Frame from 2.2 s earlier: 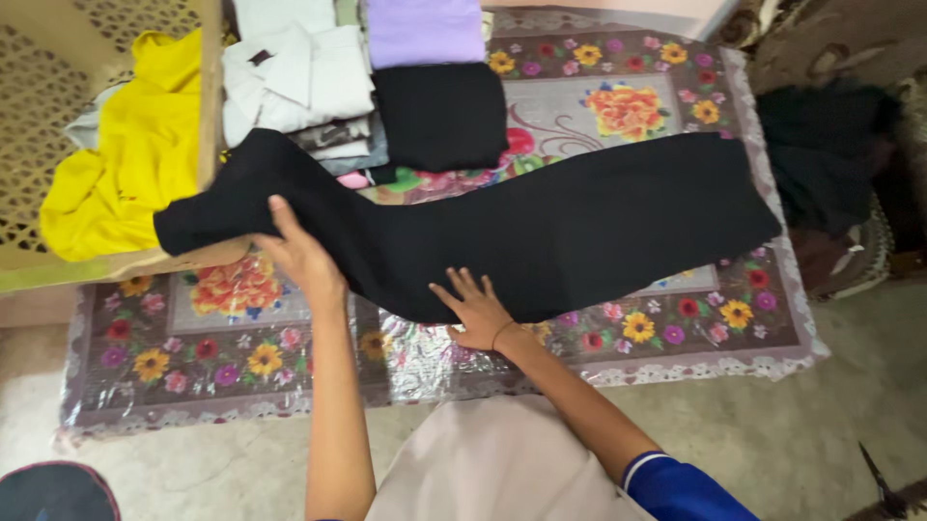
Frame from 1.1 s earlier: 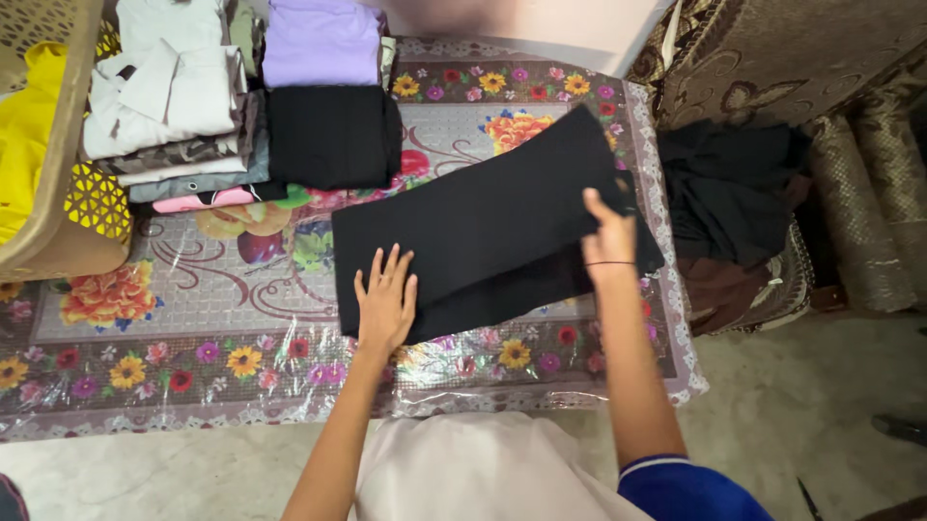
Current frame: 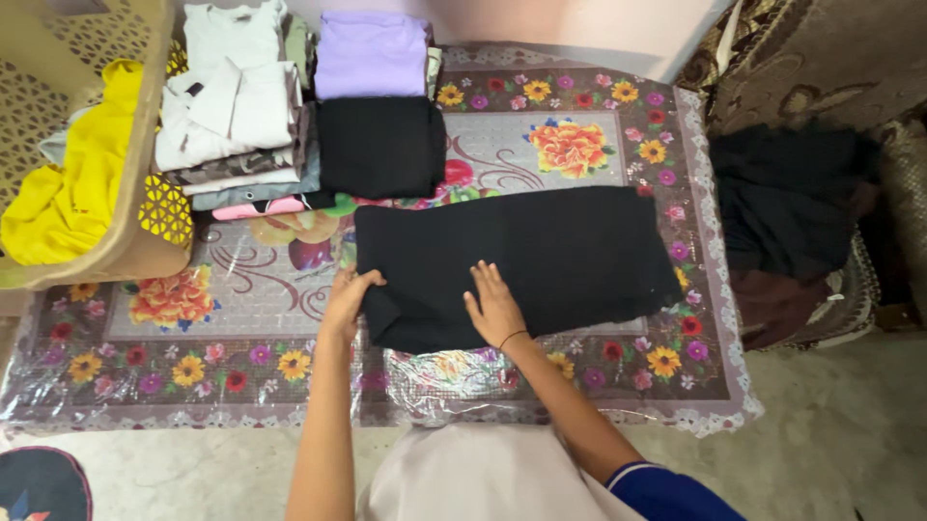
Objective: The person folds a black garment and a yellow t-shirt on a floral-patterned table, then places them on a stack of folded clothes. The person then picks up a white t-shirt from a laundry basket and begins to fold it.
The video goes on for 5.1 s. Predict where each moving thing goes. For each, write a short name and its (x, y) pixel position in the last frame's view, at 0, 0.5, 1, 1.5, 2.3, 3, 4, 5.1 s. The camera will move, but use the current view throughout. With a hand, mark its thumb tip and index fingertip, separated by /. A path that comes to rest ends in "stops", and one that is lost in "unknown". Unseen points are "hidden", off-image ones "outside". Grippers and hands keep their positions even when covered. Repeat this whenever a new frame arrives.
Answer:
black trousers: (514, 265) (539, 260) (534, 265) (529, 264) (538, 272) (584, 252) (593, 259) (404, 129)
left hand: (381, 280)/(380, 266) (499, 277)/(468, 235) (459, 259)/(465, 250) (422, 267)/(426, 248) (461, 288)/(435, 277) (632, 263)/(614, 240) (595, 210)/(574, 180) (348, 116)/(304, 113)
right hand: (469, 296)/(477, 270) (525, 253)/(491, 259) (554, 258)/(494, 265) (463, 277)/(430, 290) (516, 293)/(537, 268) (618, 246)/(601, 248) (615, 272)/(665, 265) (468, 117)/(470, 109)

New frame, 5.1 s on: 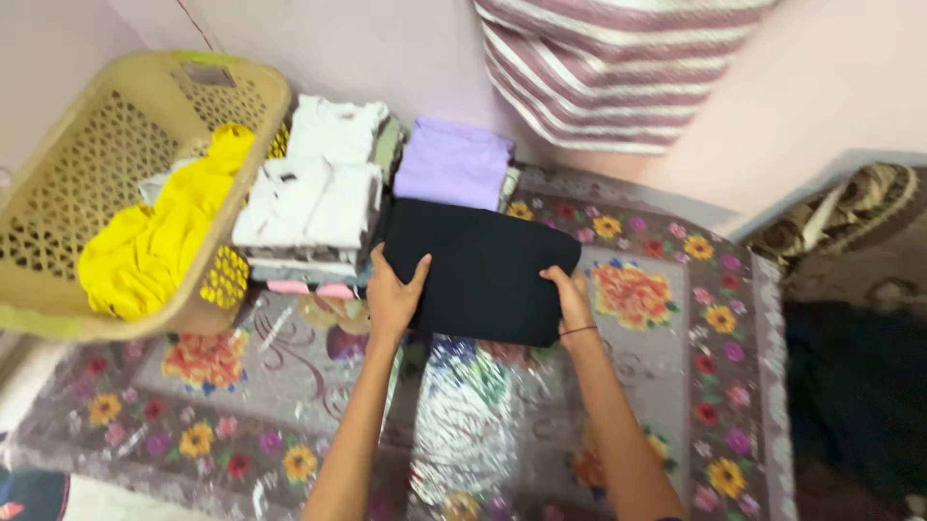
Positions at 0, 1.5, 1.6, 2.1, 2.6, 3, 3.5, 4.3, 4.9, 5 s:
black trousers: (478, 272) (424, 250) stops
yellow printed t-shirt: (162, 232) (162, 232) (162, 232) (162, 232) (198, 270) (152, 248) (117, 209) (368, 393) (439, 389) (435, 397)
left hand: (428, 258)/(386, 245) (155, 248)/(157, 236) (112, 238)/(114, 227) (143, 208)/(141, 196) (172, 201)/(167, 186) (147, 205)/(114, 167) (83, 241)/(76, 210) (256, 401)/(262, 368) (295, 414)/(307, 401) (319, 439)/(331, 426)
right hand: (546, 274)/(548, 262) (202, 262)/(209, 227) (160, 260)/(164, 226) (201, 226)/(210, 206) (213, 209)/(240, 195) (170, 165)/(185, 166) (132, 142)/(143, 134) (600, 356)/(582, 325) (610, 401)/(609, 369) (580, 415)/(589, 409)

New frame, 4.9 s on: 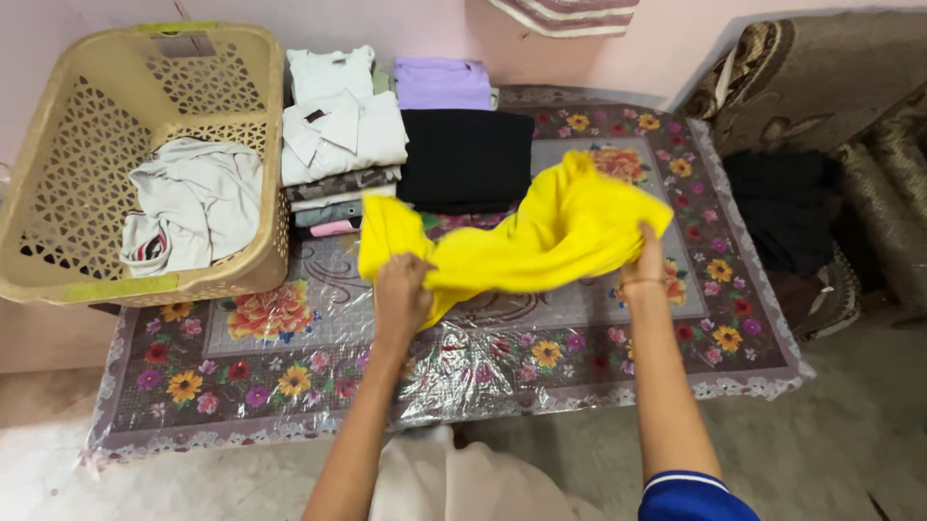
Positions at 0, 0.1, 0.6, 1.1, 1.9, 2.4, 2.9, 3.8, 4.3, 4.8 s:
yellow printed t-shirt: (521, 243) (501, 271) (494, 260) (484, 258) (506, 257) (526, 319) (534, 345) (524, 330) (513, 330) (509, 327)
left hand: (421, 285)/(432, 268) (431, 316)/(439, 301) (446, 293)/(446, 275) (458, 318)/(452, 279) (419, 282)/(424, 252) (410, 302)/(419, 289) (433, 328)/(417, 296) (453, 333)/(442, 316) (386, 338)/(379, 333) (460, 277)/(465, 253)
right hand: (642, 216)/(630, 204) (610, 254)/(611, 256) (478, 310)/(472, 272) (511, 297)/(516, 281) (561, 292)/(558, 264) (632, 281)/(606, 270) (586, 295)/(592, 279) (549, 317)/(552, 291) (562, 289)/(567, 275) (515, 271)/(516, 248)

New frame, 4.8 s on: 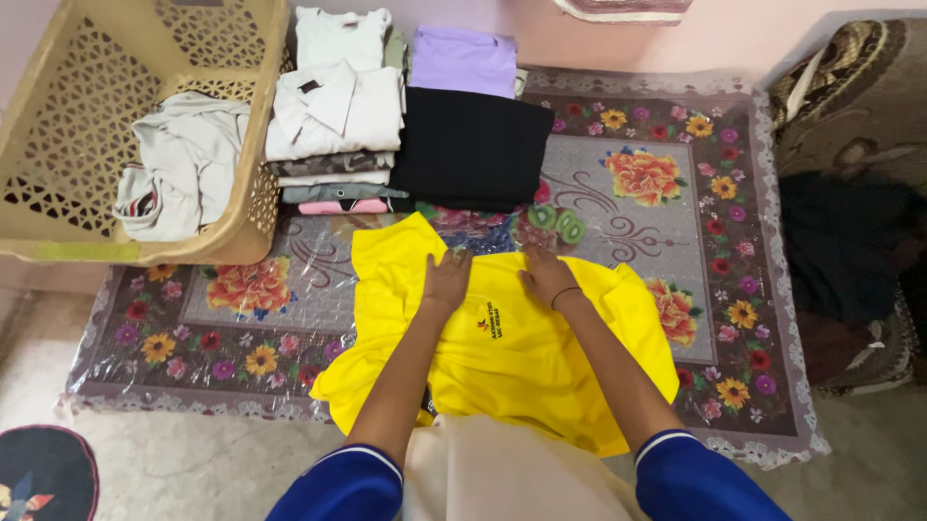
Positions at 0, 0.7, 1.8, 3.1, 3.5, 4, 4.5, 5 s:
yellow printed t-shirt: (500, 340) (501, 336) (492, 347) (582, 73) (538, 184) (534, 228) stops
left hand: (461, 274)/(470, 248) (417, 247)/(412, 234) (394, 272)/(387, 254) (443, 147)/(443, 131) (425, 264)/(430, 252) (421, 329)/(426, 320) (482, 325)/(461, 295) (488, 331)/(464, 292)
right hand: (524, 274)/(529, 248) (533, 280)/(552, 275) (600, 293)/(614, 284) (751, 140)/(803, 101) (665, 272)/(661, 262) (659, 342)/(652, 329) (650, 318)/(670, 332) (688, 315)/(683, 309)

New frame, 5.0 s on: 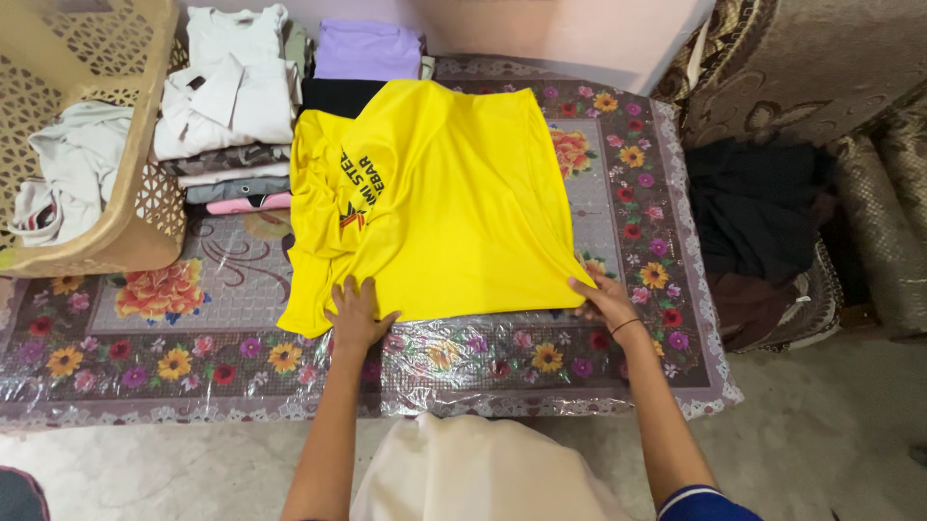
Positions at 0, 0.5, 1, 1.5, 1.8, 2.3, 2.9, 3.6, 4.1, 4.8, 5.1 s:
yellow printed t-shirt: (435, 210) (441, 233) (442, 236) (454, 248) (452, 247) (444, 247) (442, 269) (445, 269) (442, 252) (467, 240) (472, 233)
left hand: (397, 316)/(370, 281) (416, 347)/(380, 298) (418, 348)/(382, 297) (373, 316)/(358, 307) (328, 311)/(305, 312) (308, 345)/(276, 325) (363, 388)/(306, 334) (385, 309)/(357, 272) (386, 147)/(392, 121) (371, 107)/(358, 101) (364, 87)/(349, 71)
right hand: (578, 282)/(577, 278) (598, 327)/(618, 314) (548, 319)/(587, 305) (554, 312)/(588, 291) (476, 334)/(501, 289) (478, 329)/(506, 289) (544, 360)/(578, 326) (553, 265)/(576, 259) (535, 197)/(549, 191) (588, 140)/(588, 150) (598, 141)/(607, 141)

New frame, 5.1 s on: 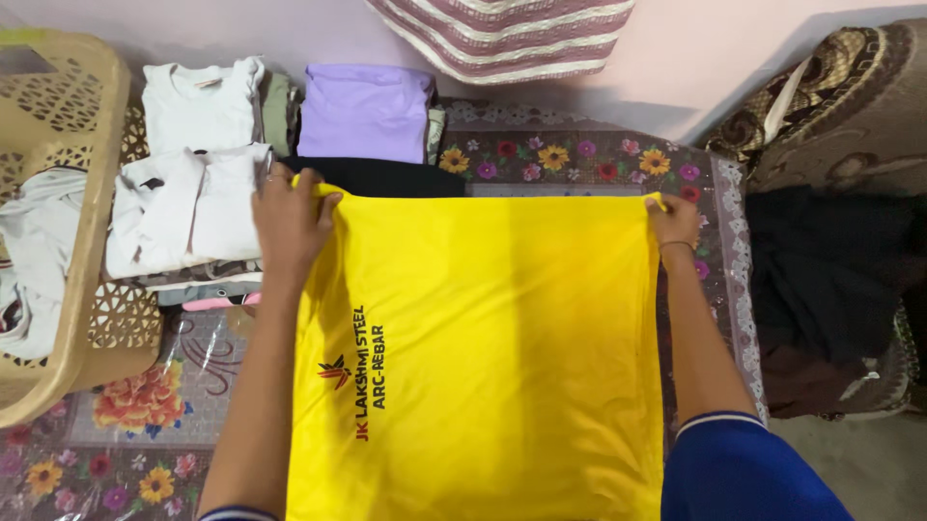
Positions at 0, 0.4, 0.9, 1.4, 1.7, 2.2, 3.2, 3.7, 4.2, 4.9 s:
yellow printed t-shirt: (478, 350) (461, 348) (457, 351) (453, 357) (450, 359) (453, 355) (435, 348) (448, 348) (458, 348) (463, 348)
left hand: (339, 196)/(319, 180) (412, 253)/(406, 227) (461, 317)/(461, 291) (437, 296)/(435, 271) (303, 247)/(288, 233) (329, 224)/(312, 204) (368, 237)/(351, 194) (407, 218)/(402, 196) (404, 223)/(388, 198) (412, 233)/(416, 208)
right hand: (643, 208)/(655, 205) (647, 229)/(653, 232) (627, 271)/(642, 265) (564, 308)/(580, 281) (545, 254)/(555, 237) (384, 228)/(394, 191) (445, 232)/(473, 215) (575, 230)/(572, 208) (619, 207)/(626, 190) (607, 260)/(610, 244)

